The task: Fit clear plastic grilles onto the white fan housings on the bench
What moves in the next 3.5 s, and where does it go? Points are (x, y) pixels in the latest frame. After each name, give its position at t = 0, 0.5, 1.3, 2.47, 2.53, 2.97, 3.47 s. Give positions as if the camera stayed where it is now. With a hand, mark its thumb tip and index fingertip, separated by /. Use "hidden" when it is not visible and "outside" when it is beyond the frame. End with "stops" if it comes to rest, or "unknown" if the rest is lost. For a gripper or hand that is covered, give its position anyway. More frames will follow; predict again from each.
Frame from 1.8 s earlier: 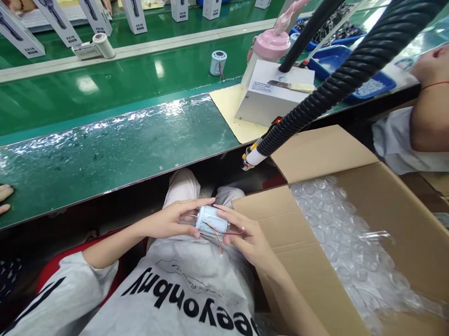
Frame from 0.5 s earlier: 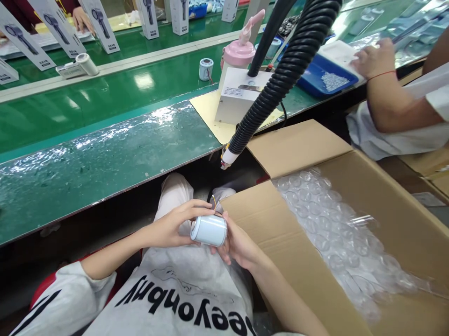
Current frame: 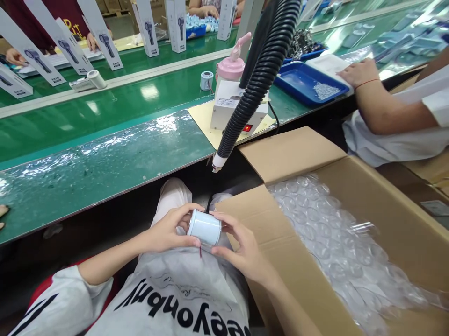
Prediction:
pale blue cylindrical fan housing with wires: (205, 228) (234, 226) (241, 233) (198, 224) (200, 226) (204, 252) (195, 258)
clear plastic grille cup: hidden hidden hidden hidden hidden (222, 251) (230, 291)
left hand: (203, 243)/(205, 213) (237, 243)/(230, 216) (241, 262)/(238, 217) unknown
right hand: (211, 250)/(212, 215) (266, 231)/(268, 214) (311, 229)/(315, 225) (198, 228)/(201, 224) (197, 231)/(202, 225) (211, 255)/(212, 236) (232, 303)/(227, 264)

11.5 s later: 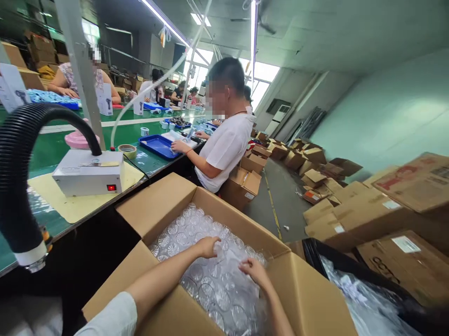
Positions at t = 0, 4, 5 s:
thin translucent plastic wrapping: (230, 255) (244, 272) (233, 274)
left hand: (220, 253)/(220, 243) (226, 272)/(222, 267) (219, 294)/(218, 289)
right hand: (231, 258)/(239, 263) (256, 245)/(255, 253) (225, 240)/(226, 241)

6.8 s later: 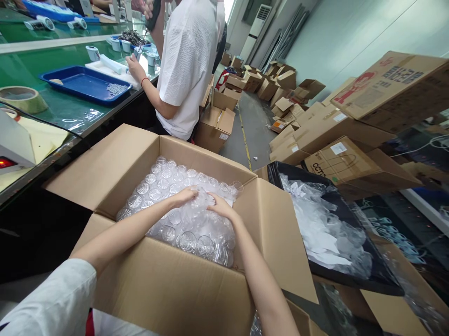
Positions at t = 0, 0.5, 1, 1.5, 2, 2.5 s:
thin translucent plastic wrapping: (201, 205) (199, 203) (199, 208) (223, 209) (203, 228) (207, 229)
left hand: (203, 190)/(202, 193) (194, 195)/(192, 193) (197, 201)/(199, 196) (208, 214)/(200, 215) (196, 220)/(191, 217) (196, 233)/(193, 229)
right hand: (204, 206)/(204, 196) (203, 192)/(204, 195) (200, 196)/(203, 199) (230, 188)/(228, 193) (209, 224)/(210, 223) (211, 231)/(214, 231)

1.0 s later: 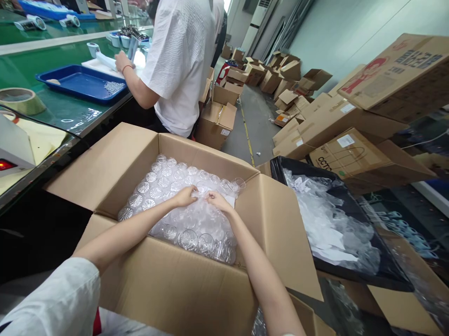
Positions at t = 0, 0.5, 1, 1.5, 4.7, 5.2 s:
thin translucent plastic wrapping: (201, 205) (225, 206) (205, 226) (209, 226) (202, 203) (216, 209)
left hand: (198, 199)/(200, 194) (209, 212)/(202, 213) (197, 218)/(192, 215) (198, 230)/(194, 227) (193, 180)/(189, 185) (198, 226)/(196, 224)
right hand: (201, 193)/(204, 197) (231, 185)/(229, 190) (211, 221)/(212, 220) (213, 228)/(216, 229) (215, 208)/(219, 197) (221, 192)/(221, 193)

